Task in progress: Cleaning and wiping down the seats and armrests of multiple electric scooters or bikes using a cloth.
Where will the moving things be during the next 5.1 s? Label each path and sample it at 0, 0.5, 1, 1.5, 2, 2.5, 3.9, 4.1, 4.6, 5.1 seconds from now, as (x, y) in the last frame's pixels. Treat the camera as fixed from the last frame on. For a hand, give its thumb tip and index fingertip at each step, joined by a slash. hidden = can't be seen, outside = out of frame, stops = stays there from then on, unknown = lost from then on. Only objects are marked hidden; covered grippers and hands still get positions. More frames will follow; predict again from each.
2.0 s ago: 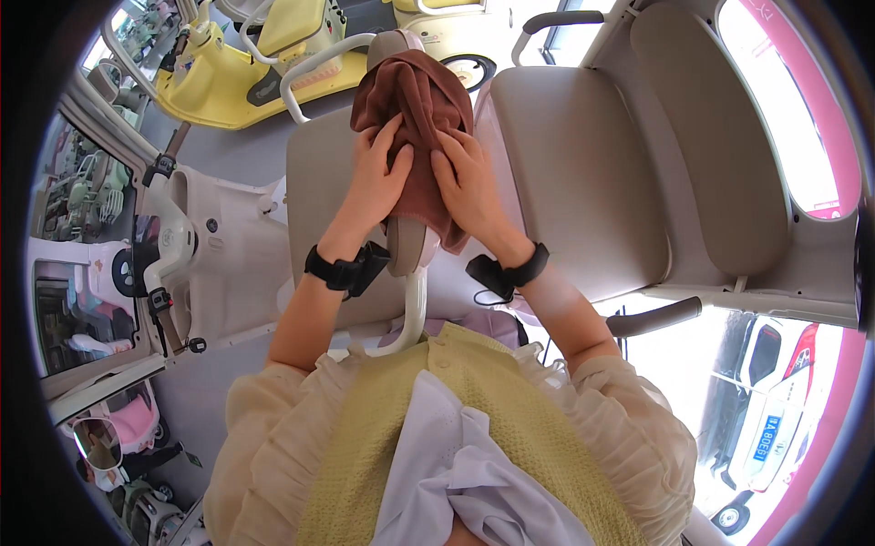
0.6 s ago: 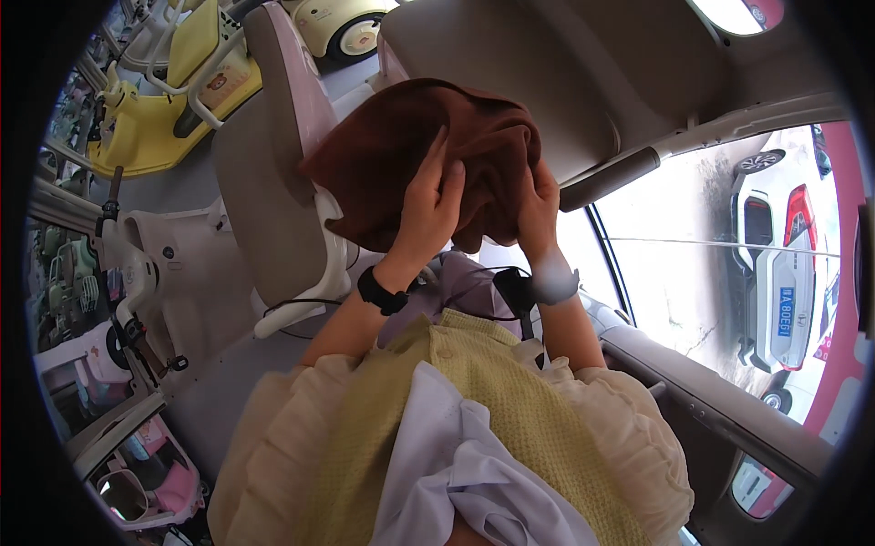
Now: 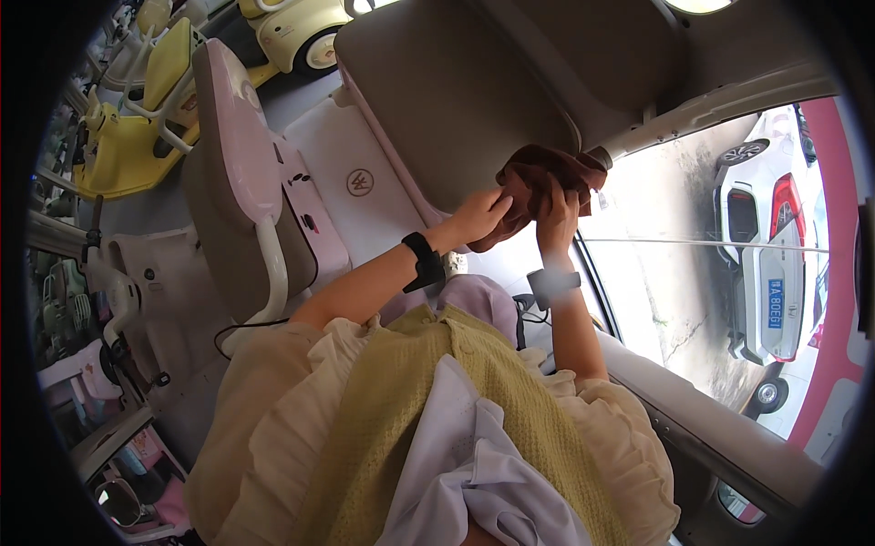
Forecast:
brown cleaning cloth: (541, 184) (472, 200) (454, 133) (455, 156) (449, 132) (454, 178) (457, 86) (447, 73) (424, 87) (410, 82)
left hand: (512, 199)/(513, 196) (436, 209)/(439, 206) (436, 143)/(432, 126) (451, 171)/(436, 149) (439, 149)/(431, 122) (433, 163)/(427, 154) (456, 97)/(455, 77) (448, 80)/(441, 62) (421, 110)/(416, 101) (402, 96)/(390, 78)
right hand: (549, 192)/(555, 174) (495, 197)/(496, 181) (493, 134)/(505, 117) (472, 170)/(484, 145) (470, 142)/(471, 117) (489, 164)/(510, 162) (485, 98)/(488, 84) (476, 84)/(478, 70) (444, 122)/(439, 105) (428, 96)/(425, 79)

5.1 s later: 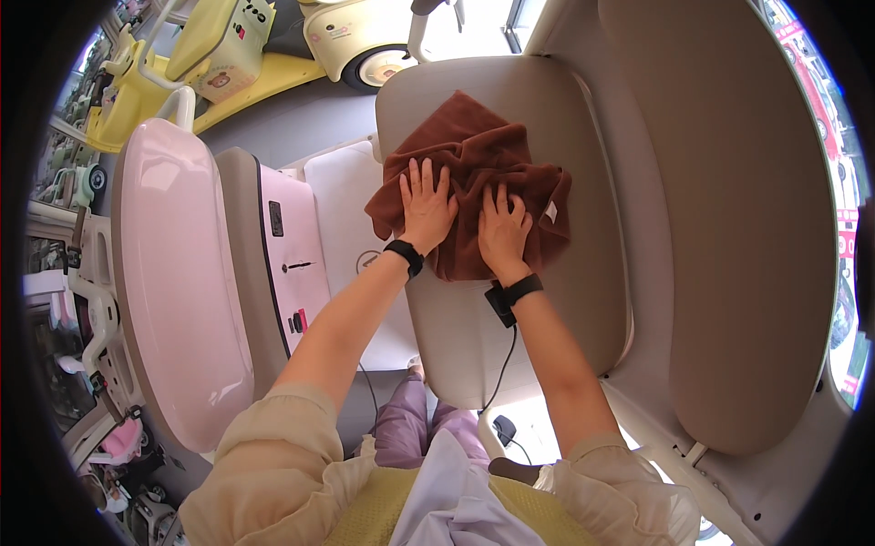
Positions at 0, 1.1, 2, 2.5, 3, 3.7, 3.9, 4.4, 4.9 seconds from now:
brown cleaning cloth: (469, 184) (467, 135) (544, 274) (488, 307) (466, 320) (179, 356) (206, 351) (215, 360) (219, 367)
left hand: (453, 197)/(445, 166) (446, 110)/(436, 85) (529, 330)/(541, 316) (453, 332)/(439, 319) (431, 345)/(425, 340) (211, 414)/(185, 392) (206, 393)/(185, 354) (181, 358)/(184, 317) (182, 334)/(196, 332)
right hand: (485, 214)/(489, 188) (478, 144)/(490, 118) (558, 346)/(567, 339) (478, 345)/(504, 316) (481, 318)/(489, 305) (220, 356)/(208, 317) (204, 335)/(201, 276) (194, 318)/(187, 268) (211, 362)/(212, 335)

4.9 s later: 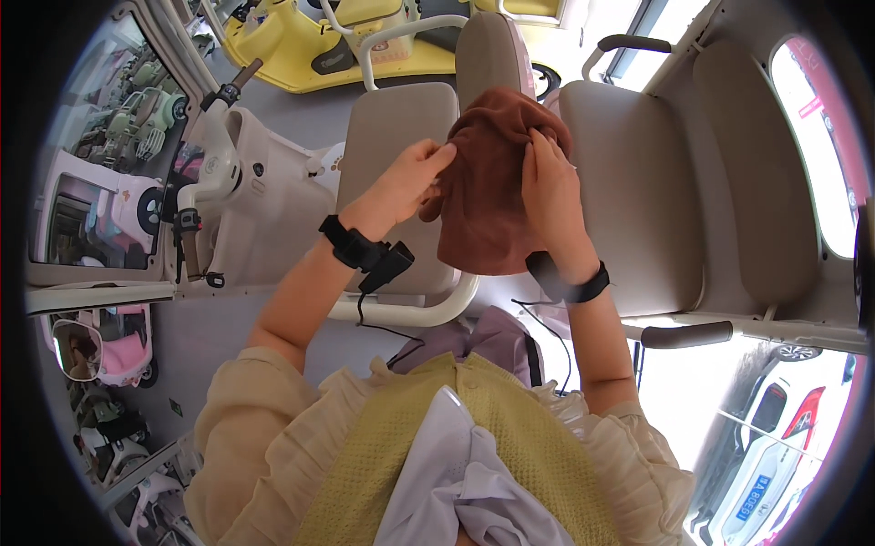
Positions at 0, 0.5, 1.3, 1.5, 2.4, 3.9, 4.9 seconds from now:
brown cleaning cloth: (492, 177) (497, 133) (494, 92) (497, 91) (491, 154) (497, 76) (494, 84)
left hand: (453, 146)/(457, 156) (516, 81)/(490, 58) (463, 59)/(465, 65) (482, 72)/(493, 80) (445, 188)/(450, 203) (518, 33)/(498, 27) (487, 56)/(488, 54)
right hand: (535, 147)/(534, 136) (515, 76)/(519, 69) (475, 34)/(480, 25) (482, 51)/(483, 21) (501, 193)/(508, 156) (514, 39)/(500, 41) (489, 50)/(488, 32)

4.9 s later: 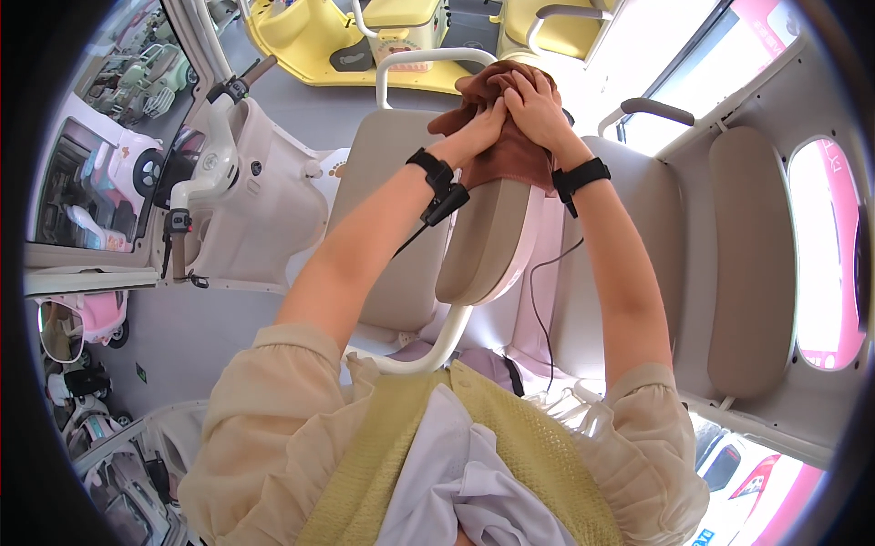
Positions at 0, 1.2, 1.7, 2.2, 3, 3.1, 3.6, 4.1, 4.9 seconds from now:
brown cleaning cloth: (509, 134) (495, 231) (498, 221) (500, 209) (500, 209) (502, 213) (511, 204) (524, 162) (510, 162)
left hand: (509, 105)/(510, 100) (469, 227)/(475, 214) (480, 200)/(481, 197) (488, 179)/(484, 180) (493, 184)/(502, 173) (488, 192)/(498, 182) (522, 159)/(538, 144) (523, 101)/(531, 96) (480, 186)/(477, 171)
right hand: (512, 99)/(515, 78) (515, 259)/(535, 241) (540, 203)/(548, 207) (525, 170)/(535, 163) (543, 167)/(552, 154) (540, 177)/(548, 166) (554, 150)/(564, 145) (549, 95)/(543, 81) (498, 157)/(508, 149)

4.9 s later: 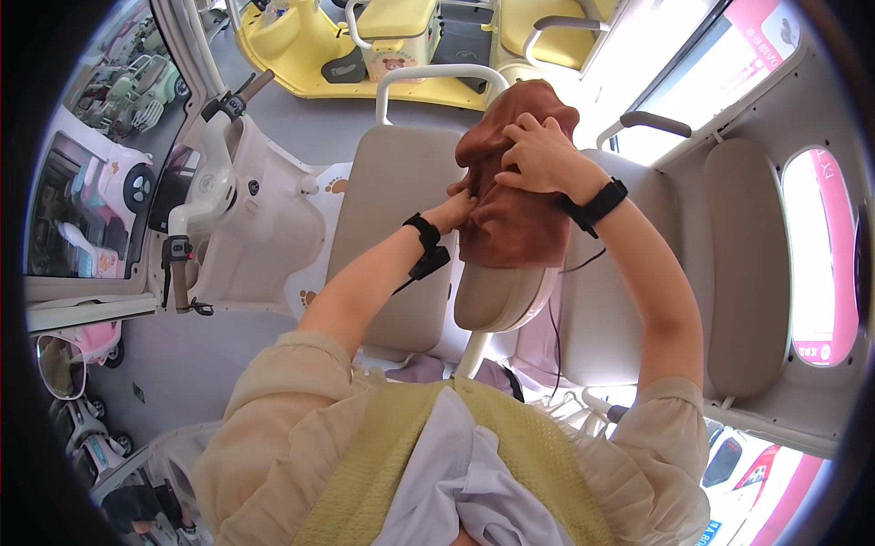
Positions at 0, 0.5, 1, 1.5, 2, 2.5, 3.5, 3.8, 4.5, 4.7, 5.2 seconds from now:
brown cleaning cloth: (514, 180) (502, 250) (516, 262) (515, 232) (511, 185) (518, 223) (509, 137) (513, 150) (502, 178) (498, 225) (492, 259)
left hand: (484, 204)/(478, 187) (468, 314)/(473, 293) (497, 267)/(502, 243) (536, 200)/(539, 167) (540, 139)/(537, 108) (529, 203)/(537, 170) (498, 88)/(495, 93) (487, 125)/(487, 129) (476, 201)/(477, 185) (470, 247)/(474, 249) (458, 295)/(470, 276)
right hand: (506, 178)/(515, 170) (498, 268)/(507, 261) (548, 286)/(560, 263) (549, 238)/(545, 218) (527, 180)/(526, 167) (516, 244)/(520, 219) (505, 87)/(506, 91) (503, 107)/(497, 101) (519, 181)/(516, 174) (503, 243)/(507, 232) (496, 289)/(503, 270)

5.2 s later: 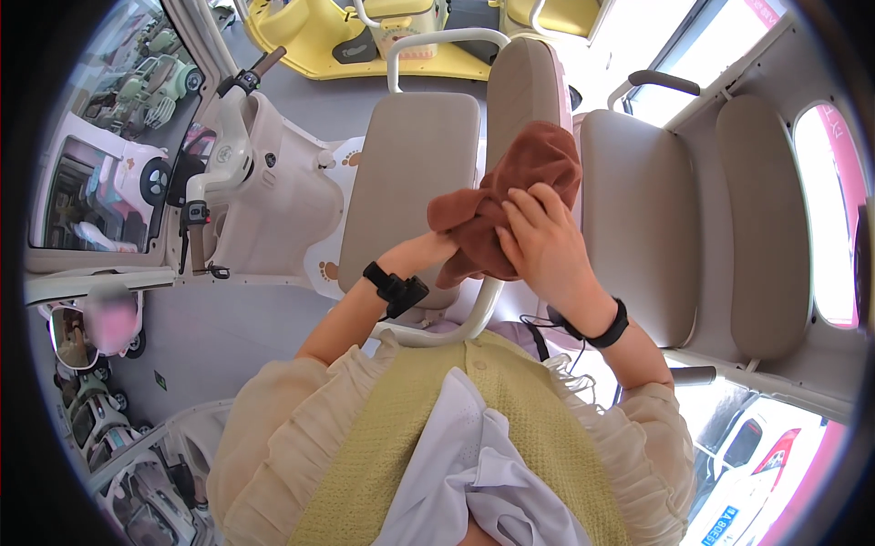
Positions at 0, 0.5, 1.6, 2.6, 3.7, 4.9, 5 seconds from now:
brown cleaning cloth: (503, 205) (521, 173) (520, 121) (536, 106) (528, 215) (510, 206) (509, 203)
left hand: (473, 247)/(484, 228) (508, 161)/(518, 157) (490, 116)/(506, 127) (539, 63)/(550, 62) (494, 245)/(499, 209) (498, 193)/(510, 189) (502, 193)/(512, 184)
right hand: (507, 229)/(513, 209) (528, 112)/(526, 99) (516, 84)/(520, 69) (573, 122)/(551, 132) (516, 260)/(524, 234) (516, 177)/(518, 172) (516, 171)/(517, 165)

